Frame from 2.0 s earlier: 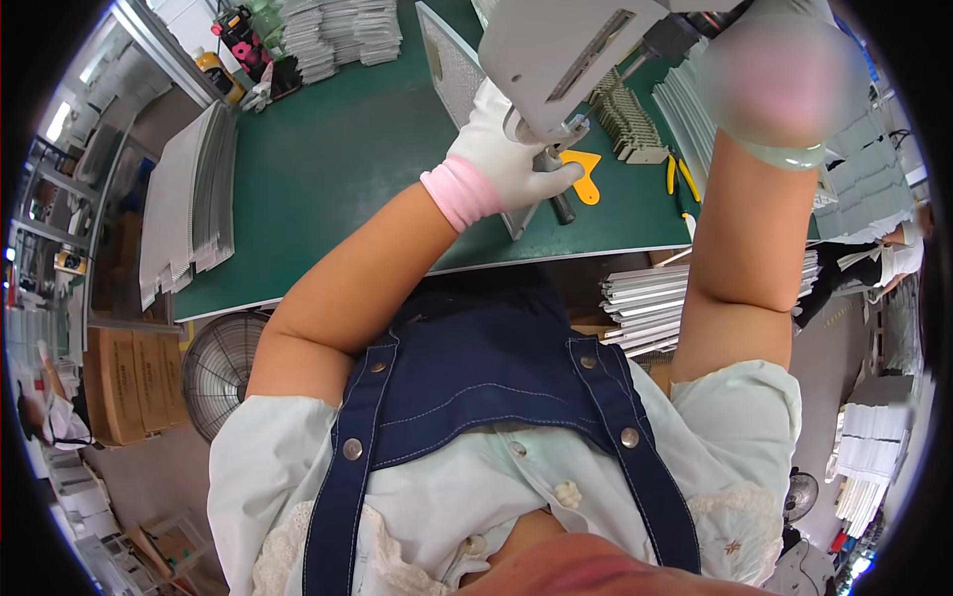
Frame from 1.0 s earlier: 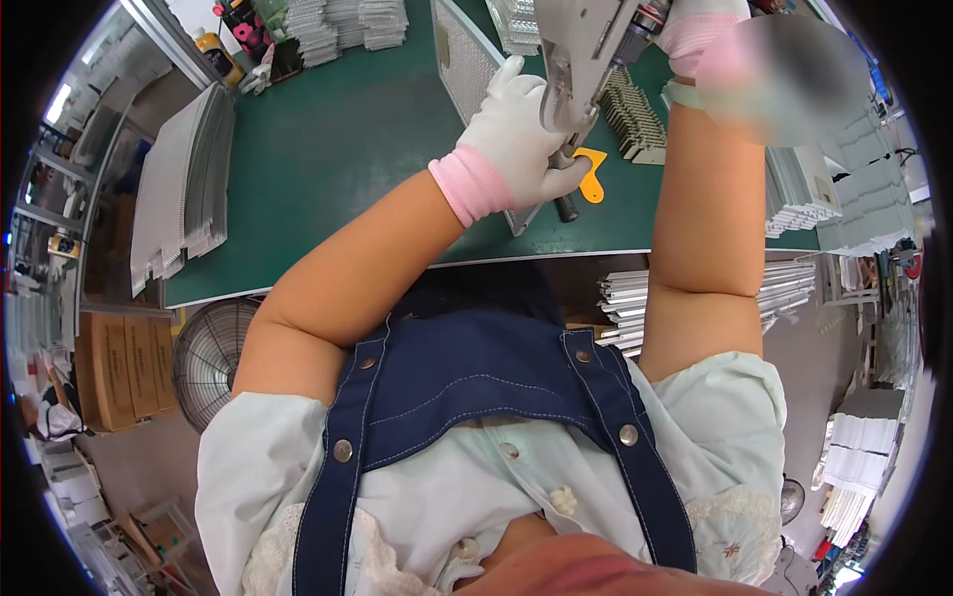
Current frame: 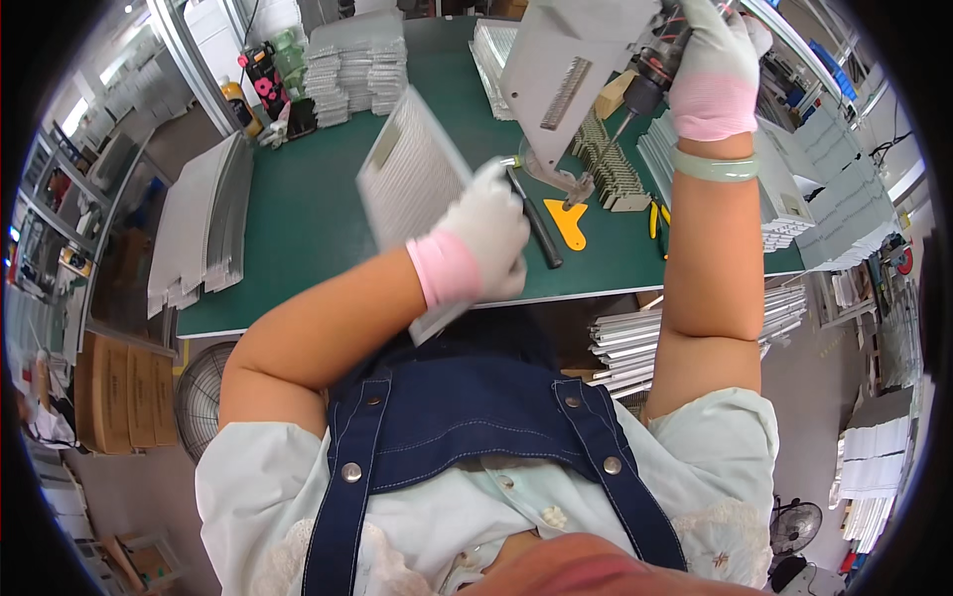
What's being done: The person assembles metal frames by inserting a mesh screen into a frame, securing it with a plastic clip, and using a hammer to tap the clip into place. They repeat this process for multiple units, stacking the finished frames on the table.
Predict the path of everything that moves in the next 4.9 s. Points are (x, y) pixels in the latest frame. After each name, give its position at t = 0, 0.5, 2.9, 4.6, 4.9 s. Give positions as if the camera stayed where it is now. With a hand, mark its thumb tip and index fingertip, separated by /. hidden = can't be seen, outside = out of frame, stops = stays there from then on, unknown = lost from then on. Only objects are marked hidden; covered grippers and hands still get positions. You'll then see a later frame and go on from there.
metal-framed mesh filter: (420, 194) (402, 267) (536, 295) (452, 256) (303, 180)
gray riveting tool with orange drill: (578, 72) (590, 97) hidden hidden (618, 28)
black-handled hammer: (533, 218) (533, 218) (533, 218) (533, 218) (518, 201)
left hand: (502, 271)/(504, 240) (365, 200)/(343, 192) (514, 255)/(497, 235) (400, 251)/(393, 232) (236, 264)/(232, 258)
right hand: outside (652, 31)/(663, 30) unknown

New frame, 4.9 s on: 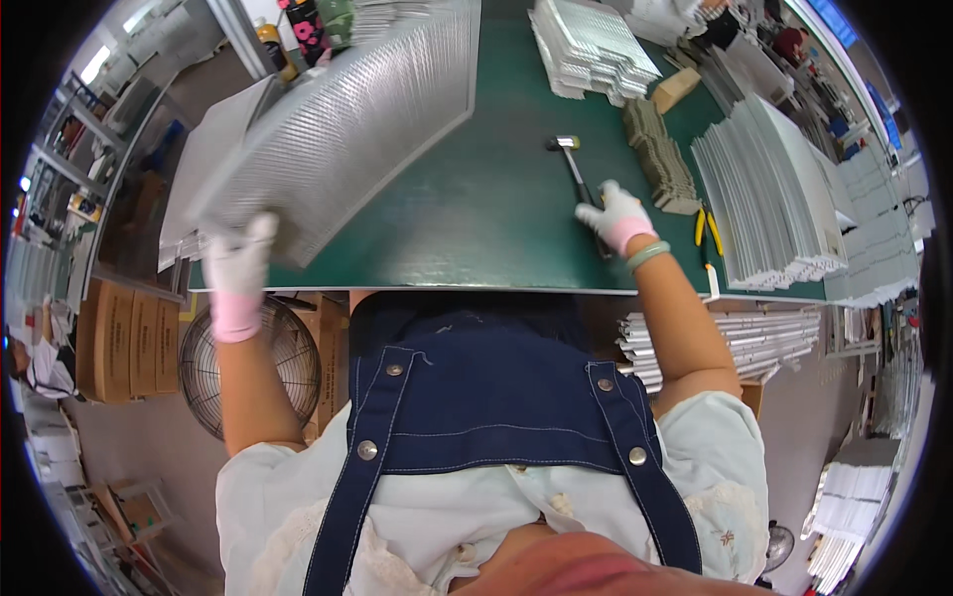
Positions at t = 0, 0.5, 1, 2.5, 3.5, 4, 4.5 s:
metal-framed mesh filter: (354, 131) (378, 162) (396, 177) (653, 170) (796, 176) (800, 161) (800, 161)
black-handled hammer: (579, 186) (516, 30) (569, 101) hidden (554, 144) stops
notched metal mesh sheet: (201, 156) (201, 156) (201, 156) (201, 156) (201, 156) (210, 176) (206, 164)
left hand: (269, 218)/(264, 210) (313, 234)/(307, 225) (375, 258)/(389, 220) (597, 311)/(597, 271) (426, 271)/(421, 229) (176, 233)/(155, 227) (152, 232)/(138, 225)
right hand: (587, 201)/(605, 194) (564, 75)/(574, 51) (593, 148)/(604, 138) (738, 263)/(751, 245) (823, 227)/(845, 240) (599, 236)/(608, 214) (549, 251)/(560, 229)

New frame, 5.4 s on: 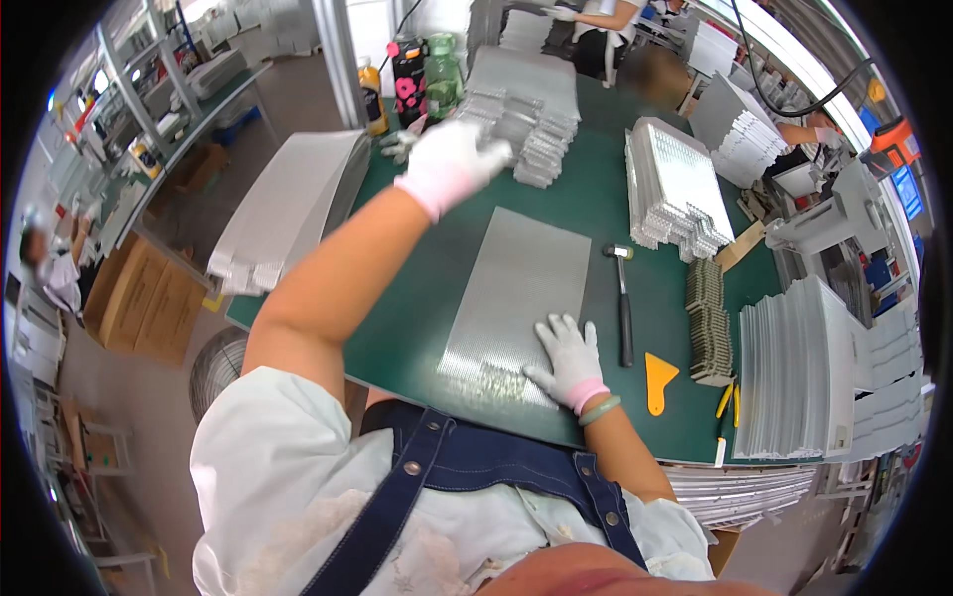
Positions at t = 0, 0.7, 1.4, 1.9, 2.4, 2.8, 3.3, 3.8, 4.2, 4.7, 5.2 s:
notched metal mesh sheet: (521, 82) (532, 62) (545, 40) (522, 71) (534, 52) (577, 60) (585, 100) (584, 66) (588, 116) (504, 223) (531, 287)
left hand: (507, 153)/(476, 143) (513, 48)/(487, 35) (506, 11)/(492, 7) (511, 24)/(502, 21) (517, 8)/(536, 26) (528, 101)/(512, 85) (520, 107)/(510, 93) (515, 106)/(508, 94) (550, 24)/(580, 36) (453, 239)/(476, 202) (466, 285)/(449, 265)
right hand: (529, 372)/(542, 325) (520, 385)/(538, 332) (523, 383)/(540, 330) (533, 368)/(545, 328) (548, 95)/(571, 95) (625, 92)/(622, 96) (629, 116)/(631, 103) (664, 84)/(666, 76) (668, 184)/(686, 144) (592, 329)/(605, 271) (585, 353)/(607, 333)

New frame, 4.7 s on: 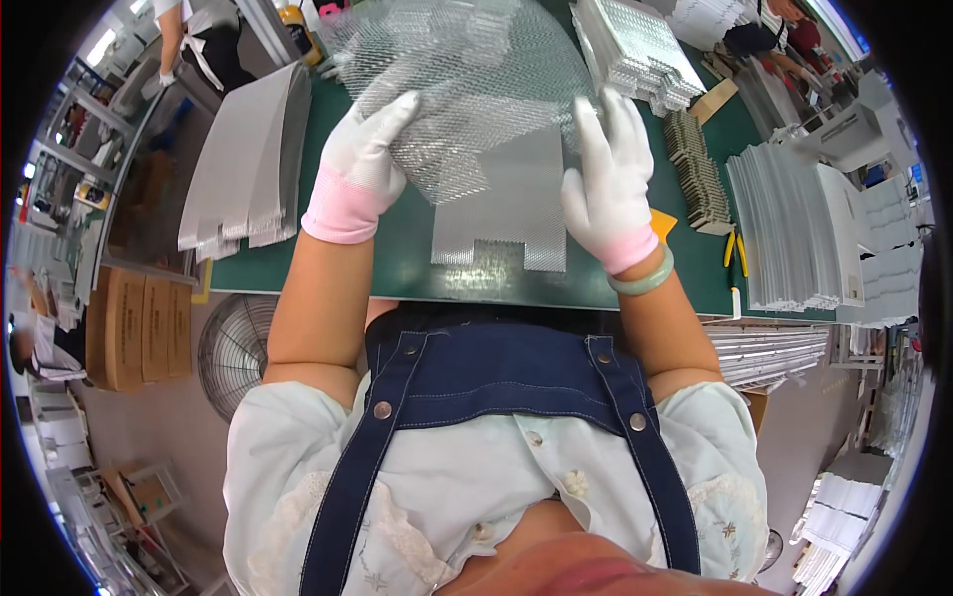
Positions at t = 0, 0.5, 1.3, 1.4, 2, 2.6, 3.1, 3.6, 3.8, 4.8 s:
notched metal mesh sheet: (462, 82) (505, 148) (502, 202) (500, 201) (499, 191) (500, 178) stops
notched metal mesh sheet: (643, 37) (643, 37) (643, 37) (643, 37) (643, 37) (643, 37) (643, 37) (623, 21) (625, 22) (627, 29)
left hand: (411, 99)/(426, 62) (437, 153)/(415, 143) (471, 212)/(429, 182) (469, 213)/(428, 186) (470, 214)/(434, 188) (462, 213)/(459, 179) (472, 227)/(463, 186) (472, 230)/(458, 190) (472, 227)/(460, 188) (465, 231)/(456, 196)
right hand: (579, 168)/(577, 101) (578, 196)/(595, 177) (548, 230)/(571, 231) (547, 232)/(571, 232) (546, 233)/(571, 236) (538, 253)/(543, 209) (623, 34)/(648, 42) (632, 24)/(665, 32) (649, 11)/(683, 24) (715, 35)/(744, 51)

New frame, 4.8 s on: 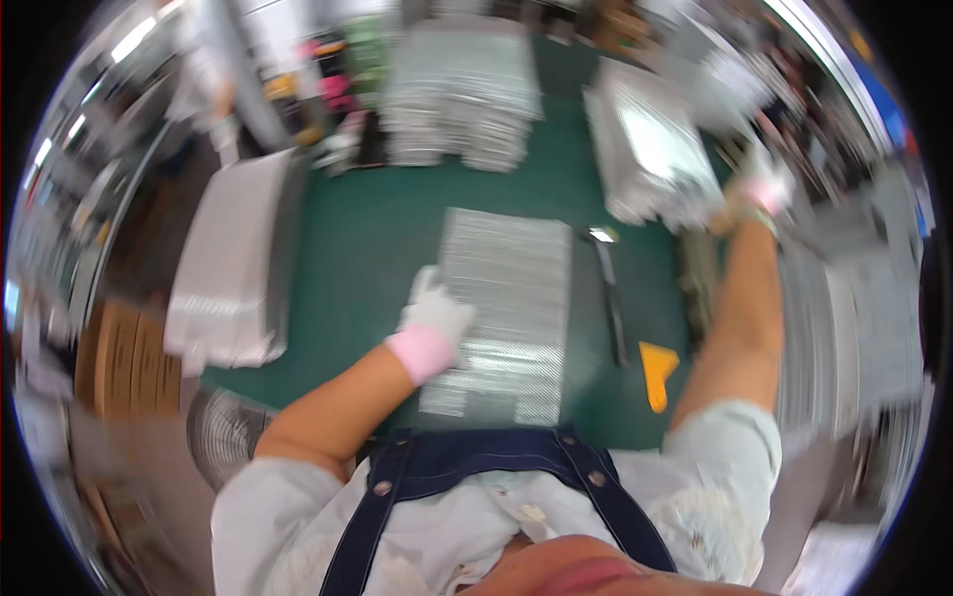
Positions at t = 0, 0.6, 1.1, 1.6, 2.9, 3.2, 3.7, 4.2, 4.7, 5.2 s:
notched metal mesh sheet: (658, 134) (665, 139) (662, 139) (589, 219) (502, 335) (502, 340) (502, 341) (496, 354) (516, 371) (513, 388)
left hand: (463, 369)/(456, 327) (477, 338)/(477, 302) (463, 342)/(461, 304) (453, 240)/(466, 232) (461, 353)/(431, 329) (465, 363)/(434, 333) (463, 360)/(437, 325) (469, 405)/(459, 383) (466, 430)/(458, 412) (430, 450)/(422, 451)
right hand: (750, 143)/(776, 159) (725, 189)/(745, 198) (717, 210)/(724, 186) (664, 302)/(658, 282) (542, 381)/(575, 366) (537, 387)/(576, 368) (536, 384)/(576, 372) (516, 418)/(535, 393) (640, 373)/(651, 352) (725, 361)/(730, 358)

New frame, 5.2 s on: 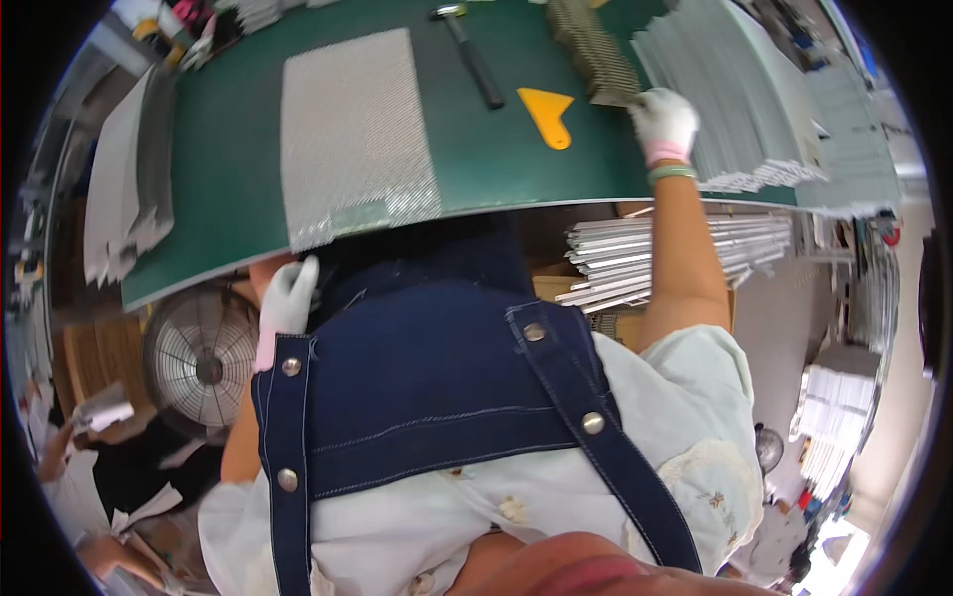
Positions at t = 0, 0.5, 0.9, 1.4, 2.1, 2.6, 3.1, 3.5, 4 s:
notched metal mesh sheet: (357, 137) (332, 181) (323, 197) (312, 184) stops
gray-green plastic clip: (615, 97) (405, 269) (381, 248) (379, 246) (382, 235) (385, 222) (386, 225) (390, 218) (407, 242)
left hand: (312, 257)/(314, 268) (328, 236)/(342, 237) (327, 237)/(342, 236) (351, 244)/(365, 246) (332, 256)/(344, 263) (361, 192)/(371, 153) (389, 195)/(372, 147) (377, 190)/(380, 139) (385, 206)/(391, 162)
right hand: (636, 105)/(642, 102) (422, 264)/(409, 256) (394, 253)/(385, 237) (398, 234)/(392, 231) (414, 240)/(402, 253) (371, 233)/(368, 250) (371, 228)/(368, 250) (381, 216)/(373, 237) (397, 245)/(391, 258)

